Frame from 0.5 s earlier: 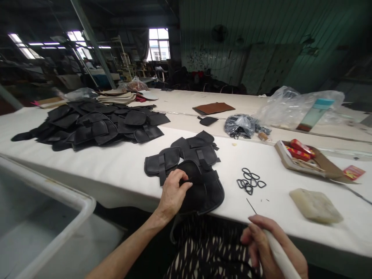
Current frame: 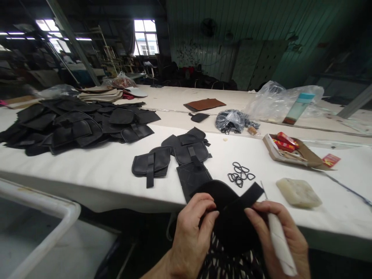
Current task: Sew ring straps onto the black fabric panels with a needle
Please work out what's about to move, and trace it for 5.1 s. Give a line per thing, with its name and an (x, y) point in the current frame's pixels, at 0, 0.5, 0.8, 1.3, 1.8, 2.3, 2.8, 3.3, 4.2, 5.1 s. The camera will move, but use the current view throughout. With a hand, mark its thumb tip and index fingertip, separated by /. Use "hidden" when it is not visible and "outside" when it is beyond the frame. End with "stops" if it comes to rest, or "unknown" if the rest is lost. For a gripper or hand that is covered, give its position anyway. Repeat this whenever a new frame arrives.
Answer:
white-handled needle awl: (278, 236) (309, 241) (260, 218) (259, 205) (235, 180) (243, 183) (240, 197) (244, 199) (237, 208) (243, 207)
black fabric panel with strap: (230, 217) (249, 218) (232, 216) (229, 211) (228, 215) (229, 217) (227, 217) (226, 216) (225, 218) (225, 215)
black quilted-back panel with strap: (193, 177) (183, 171) (183, 178) stops
black D-ring: hidden hidden hidden hidden hidden (231, 176) (232, 177) (229, 179) (225, 188) (228, 189)
left hand: (210, 207)/(215, 208) (195, 193)/(202, 193) (222, 195)/(224, 187) (225, 192)/(232, 196) (225, 187)/(228, 190) (226, 187)/(231, 191) (227, 187)/(232, 191) (227, 188)/(232, 195) (224, 189)/(224, 177) (227, 191)/(228, 182)
right hand: (250, 209)/(258, 209) (269, 219)/(277, 217) (239, 203)/(244, 207) (249, 192)/(248, 189) (237, 176)/(232, 176) (236, 176)/(239, 180) (238, 183)/(231, 183) (238, 185)/(232, 180) (233, 192)/(227, 193) (234, 193)/(233, 191)

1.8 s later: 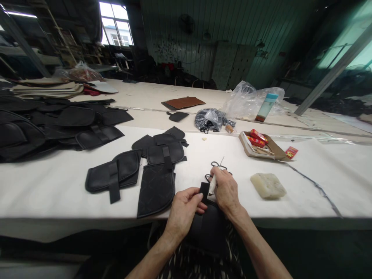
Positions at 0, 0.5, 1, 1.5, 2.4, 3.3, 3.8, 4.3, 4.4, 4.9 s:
white-handled needle awl: (213, 183) (219, 188) (216, 204) (220, 206) (214, 216) (221, 214) (224, 207) (222, 208) (222, 207) (230, 201)
black fabric panel with strap: (206, 225) (206, 227) (204, 229) (204, 228) (202, 229) (202, 225) (205, 223) (204, 228) (205, 228) (205, 213)
black D-ring: hidden (207, 182) (209, 182) (206, 185) (202, 195) (205, 195) (205, 195) (204, 198) (205, 197) hidden
left hand: (203, 194)/(206, 195) (203, 193)/(209, 197) (204, 194)/(209, 197) (204, 195)/(210, 202) (201, 197)/(201, 182) (204, 199)/(206, 188) (205, 199)/(205, 189) (203, 201)/(203, 194) (203, 201)/(203, 194) (198, 203)/(196, 209)
right hand: (215, 179)/(211, 180) (213, 181)/(215, 186) (214, 189)/(207, 189) (215, 190)/(208, 186) (210, 198)/(204, 200) (211, 199)/(210, 197) (210, 197)/(214, 194) (205, 200)/(214, 198) (207, 199)/(214, 198) (211, 191)/(218, 191)

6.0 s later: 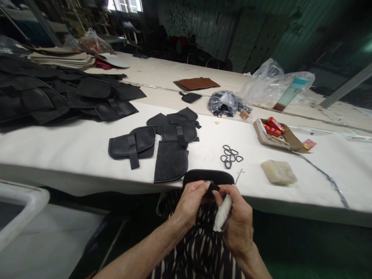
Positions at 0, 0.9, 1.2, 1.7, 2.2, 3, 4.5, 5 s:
white-handled needle awl: (224, 210) (221, 205) (221, 204) (227, 209) (304, 236) (237, 227) (355, 204) (316, 175)
left hand: (213, 182)/(214, 193) (212, 185)/(211, 199) (213, 185)/(212, 198) (212, 183)/(217, 191) (213, 180)/(216, 189) (215, 183)/(216, 188) (208, 181)/(214, 180) unknown
right hand: (217, 194)/(216, 194) (214, 191)/(216, 196) (214, 190)/(217, 197) (218, 193)/(218, 197) (292, 230)/(268, 208) (225, 210)/(225, 195) (326, 180)/(320, 190) (302, 164)/(303, 175)

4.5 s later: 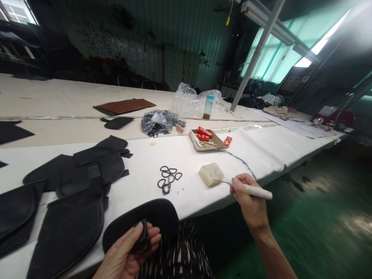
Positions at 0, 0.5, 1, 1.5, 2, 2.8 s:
white-handled needle awl: (251, 190) (230, 173) (230, 172) (238, 196) (199, 223) (188, 219)
black fabric panel with strap: (141, 222) (141, 221) (142, 220) (143, 225) (144, 230) (141, 230)
right hand: (233, 178)/(234, 187) (221, 168)/(224, 177) (220, 168)/(224, 177) (227, 185)/(228, 196) (184, 212)/(186, 226) (174, 212)/(175, 225)

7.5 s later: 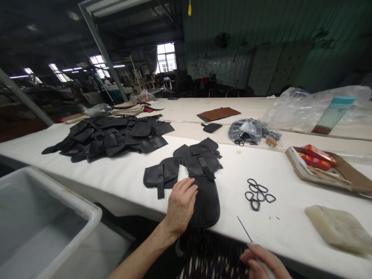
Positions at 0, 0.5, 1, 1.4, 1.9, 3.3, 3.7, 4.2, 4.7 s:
white-handled needle awl: hidden (231, 246) (227, 227) (295, 253) (319, 278) (264, 209) (259, 207) (268, 213) (254, 231)
black quilted-back panel with strap: (203, 201) (203, 201) (205, 188) (232, 206) (252, 201) (241, 230) (240, 235) (240, 244) (236, 244)
black D-ring: hidden hidden hidden hidden hidden hidden hidden (246, 197) (241, 206)
left hand: (196, 189)/(203, 185) (202, 171)/(211, 166) (174, 189)/(178, 187) (201, 210)/(210, 194) (233, 249)/(237, 252) (229, 206)/(239, 210) (235, 203)/(234, 205) (236, 207)/(240, 211) (238, 209)/(243, 217)

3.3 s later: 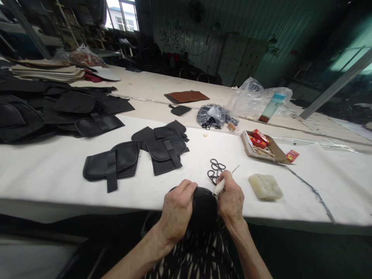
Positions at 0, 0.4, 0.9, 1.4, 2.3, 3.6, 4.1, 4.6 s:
white-handled needle awl: (220, 186) (217, 185) (223, 189) (211, 207) (217, 203) (204, 262) (210, 235) (209, 233)
black quilted-back panel with strap: (201, 208) (199, 213) (199, 221) (195, 222) (198, 221) (194, 204) stops
black D-ring: hidden hidden (206, 178) (201, 188) (198, 193) hidden hidden hidden
left hand: (190, 190)/(200, 191) (196, 185)/(195, 188) (197, 189)/(200, 192) (199, 191)/(203, 196) (197, 195)/(201, 190) (195, 202)/(200, 210) (193, 206)/(197, 222) (199, 213)/(199, 226)
right hand: (222, 186)/(218, 182) (217, 183)/(214, 180) (213, 181)/(215, 182) (211, 194)/(204, 194) (203, 195)/(208, 193) (200, 237)/(191, 245) (201, 217)/(203, 219) (200, 217)/(203, 223)

